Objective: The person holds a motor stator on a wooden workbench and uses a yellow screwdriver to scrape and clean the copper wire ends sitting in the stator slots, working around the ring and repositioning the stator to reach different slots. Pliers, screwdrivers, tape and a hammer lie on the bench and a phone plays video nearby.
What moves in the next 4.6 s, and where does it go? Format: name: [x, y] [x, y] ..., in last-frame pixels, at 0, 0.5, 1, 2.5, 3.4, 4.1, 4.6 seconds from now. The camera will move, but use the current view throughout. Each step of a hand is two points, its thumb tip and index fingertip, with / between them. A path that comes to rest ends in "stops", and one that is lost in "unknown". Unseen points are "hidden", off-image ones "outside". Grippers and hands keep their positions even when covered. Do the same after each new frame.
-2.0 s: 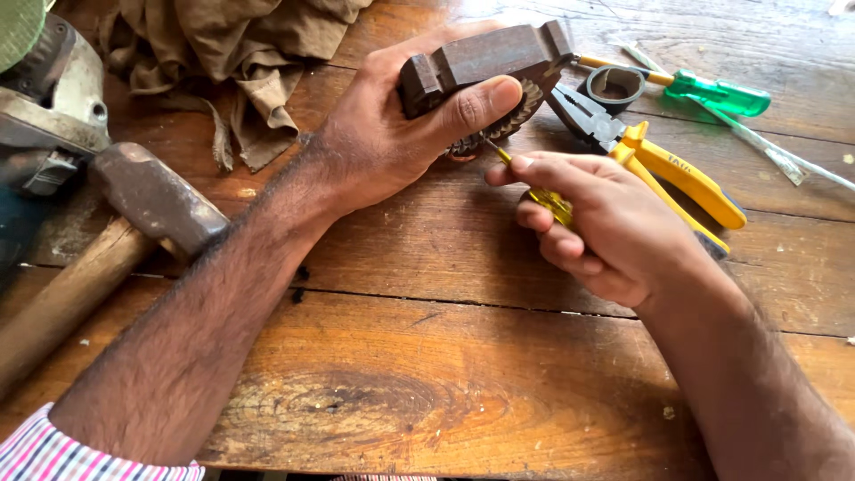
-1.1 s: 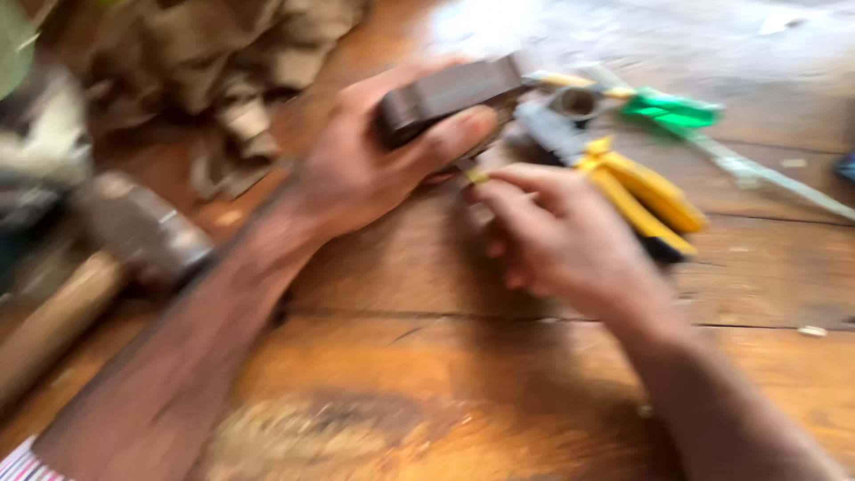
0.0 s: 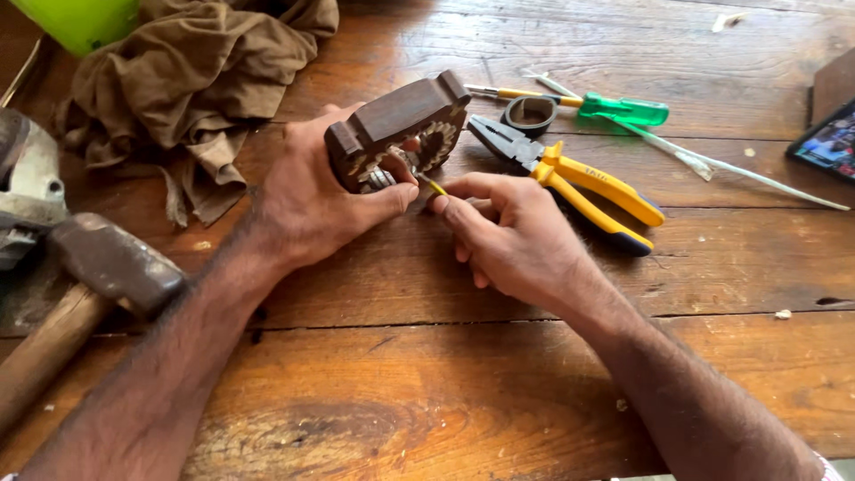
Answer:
brown metal motor stator: [399, 134] [412, 102] [424, 100] [417, 114] stops
yellow screwdriver: [441, 191] [451, 160] [463, 158] [486, 169] [498, 161] [496, 191] [450, 176]
left hand: [411, 192]/[409, 157] [422, 158]/[416, 129] [435, 155]/[430, 129] [442, 160]/[440, 146] [441, 180]/[439, 153] [438, 175]/[438, 158] [442, 169]/[430, 145]
right hand: [439, 204]/[426, 206] [454, 169]/[450, 165] [467, 166]/[453, 172] [488, 174]/[489, 164] [490, 174]/[493, 152] [471, 195]/[477, 164] [449, 190]/[443, 152]

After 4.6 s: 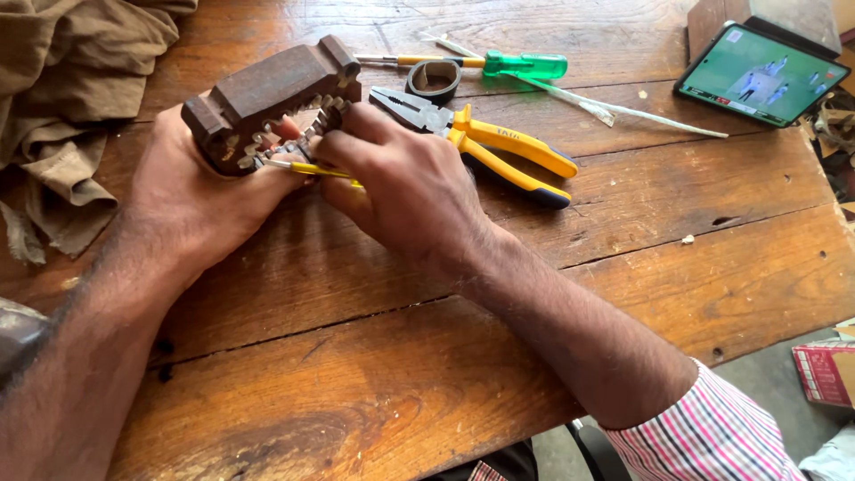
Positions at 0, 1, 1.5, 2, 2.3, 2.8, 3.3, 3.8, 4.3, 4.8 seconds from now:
brown metal motor stator: [272, 107] [269, 112] [270, 112] [270, 112] [266, 113] [278, 120] [279, 116] [279, 121] [278, 118] [291, 124]
yellow screwdriver: [327, 171] [311, 179] [317, 179] [307, 179] [305, 179] [323, 183] [309, 178] [327, 187] [319, 176] [375, 156]
left hand: [318, 164]/[300, 137] [310, 169]/[304, 135] [306, 174]/[301, 136] [308, 178]/[308, 138] [311, 178]/[303, 140] [311, 186]/[299, 134] [319, 183]/[313, 132] [309, 188]/[305, 131] [308, 182]/[301, 136] [313, 193]/[291, 138]
right hand: [331, 186]/[312, 146] [308, 159]/[324, 145] [316, 170]/[320, 136] [337, 159]/[309, 118] [333, 157]/[305, 120] [323, 185]/[324, 142] [326, 159]/[329, 130] [310, 182]/[308, 131] [317, 158]/[297, 126] [353, 154]/[361, 139]

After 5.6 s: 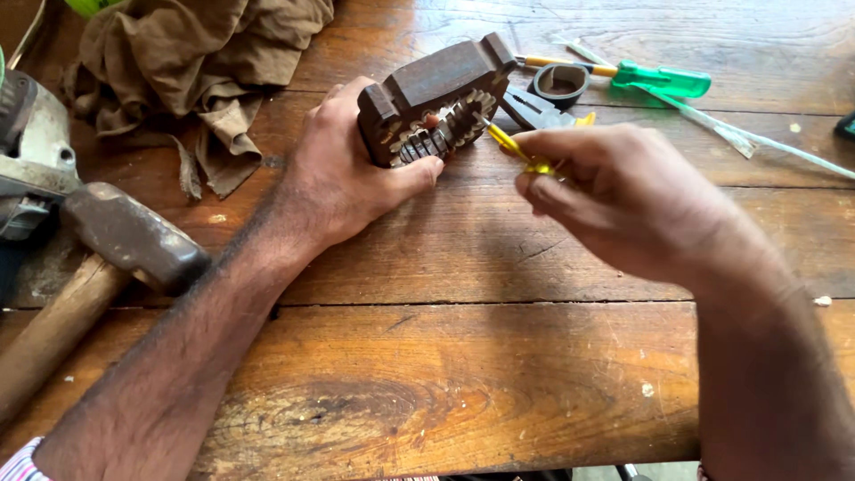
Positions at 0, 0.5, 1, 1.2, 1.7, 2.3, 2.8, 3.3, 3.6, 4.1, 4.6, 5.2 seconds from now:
brown metal motor stator: [436, 103] [435, 100] [436, 99] [434, 97] [435, 97] [430, 95] [426, 88] [427, 85] [425, 83] [427, 90] stops
yellow screwdriver: [524, 155] [503, 184] [500, 180] [500, 177] [489, 182] [441, 132] [496, 148] [495, 162] [514, 145] [499, 119] [498, 144] [521, 145]
left hand: [435, 168]/[418, 127] [439, 163]/[418, 133] [435, 161]/[416, 130] [436, 162]/[414, 130] [435, 162]/[413, 139] [429, 157]/[416, 136] [424, 127]/[414, 115] [418, 118]/[395, 92] [417, 109]/[396, 51] [426, 162]/[392, 24] [422, 167]/[403, 112] [424, 169]/[406, 106]
right hand: [519, 188]/[516, 171] [471, 189]/[465, 148] [473, 191]/[467, 147] [473, 187]/[468, 145] [463, 185]/[454, 144] [443, 152]/[438, 138] [466, 148]/[467, 121] [464, 166]/[465, 148] [479, 141]/[484, 121] [499, 102]/[520, 75] [475, 132]/[509, 119] [475, 136]/[522, 114]

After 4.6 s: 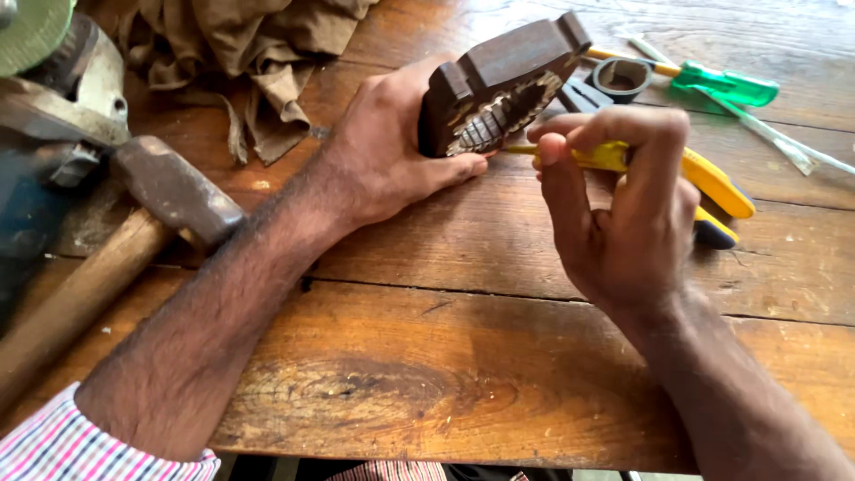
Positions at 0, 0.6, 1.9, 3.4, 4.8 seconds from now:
brown metal motor stator: [502, 90] [504, 88] [503, 89] [468, 118] [514, 157]
yellow screwdriver: [588, 155] [618, 160] [609, 164] [715, 166] [645, 175]
left hand: [488, 168]/[476, 109] [490, 171]/[479, 103] [478, 163]/[471, 107] [458, 61]/[459, 57] [533, 223]/[522, 205]
right hand: [564, 140]/[604, 129] [568, 146]/[623, 126] [552, 145]/[605, 141] [683, 131]/[763, 128] [647, 166]/[712, 143]

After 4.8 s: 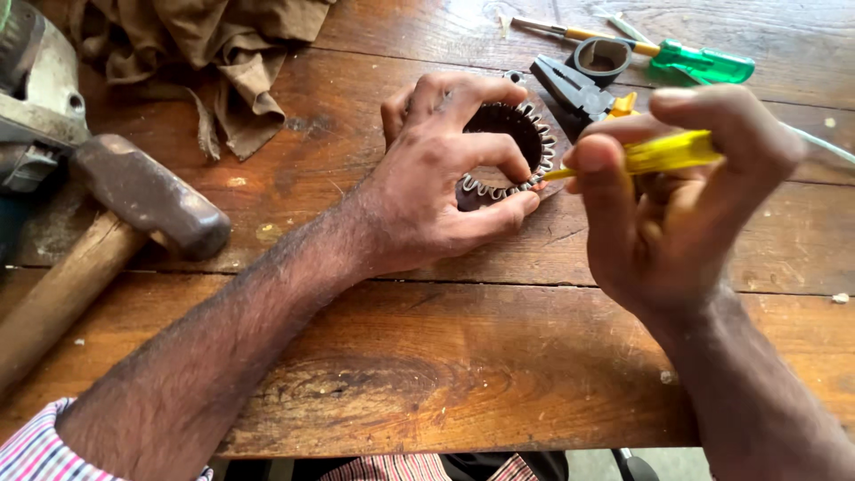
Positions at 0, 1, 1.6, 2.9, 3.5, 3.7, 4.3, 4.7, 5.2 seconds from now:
brown metal motor stator: [505, 144] [504, 144] [503, 146] [504, 146] [505, 145] [508, 148] [506, 143] [511, 145] [519, 157]
yellow screwdriver: [639, 159] [668, 162] [730, 167] [748, 203] [647, 193] [745, 234] [661, 182] [712, 192] [685, 197]
left hand: [527, 211]/[515, 193] [526, 210]/[517, 186] [525, 210]/[513, 190] [523, 219]/[514, 187] [523, 219]/[518, 184] [526, 222]/[518, 186] [522, 220]/[517, 184] [532, 223]/[527, 189] [541, 213]/[532, 194]
right hand: [641, 150]/[704, 124] [641, 152]/[672, 142] [613, 152]/[678, 125] [679, 167]/[652, 173] [661, 192]/[640, 187] [635, 183]/[618, 176] [651, 159]/[668, 160] [659, 148]/[766, 162] [639, 175]/[734, 162]

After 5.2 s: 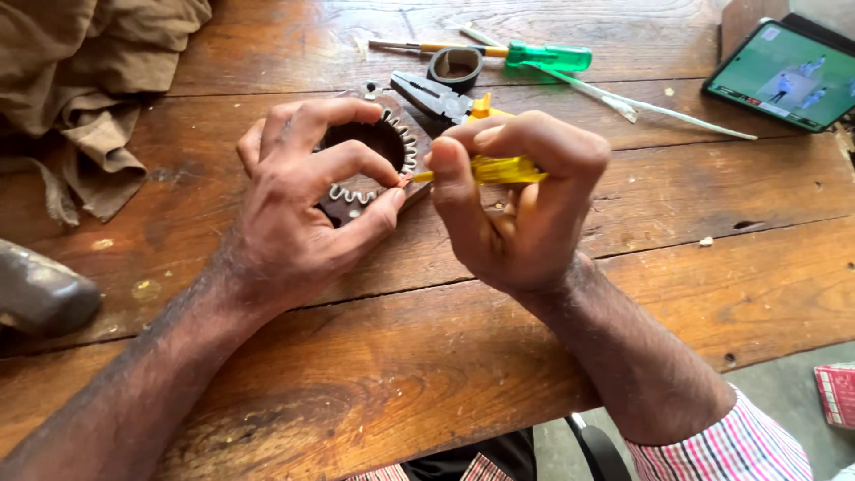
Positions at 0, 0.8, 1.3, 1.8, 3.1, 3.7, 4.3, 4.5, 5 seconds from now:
brown metal motor stator: [366, 160] [369, 155] [368, 154] [371, 159] [365, 174] [357, 177] [369, 173] stops
yellow screwdriver: [484, 170] [478, 178] [480, 184] [490, 190] [474, 209] [469, 205] [489, 183] stops
left hand: [399, 209]/[388, 193] [400, 208]/[390, 183] [400, 203]/[393, 185] [396, 205]/[385, 196] [381, 226]/[358, 222] [365, 221]/[366, 178] [372, 222]/[366, 212] [383, 221]/[375, 218] [399, 210]/[378, 206]
right hand: [447, 158]/[507, 132] [431, 162]/[495, 144] [436, 167]/[486, 147] [446, 167]/[497, 156] [430, 189]/[467, 176] [429, 182]/[462, 176] [449, 164]/[503, 144] [447, 164]/[499, 142] [441, 164]/[493, 138]

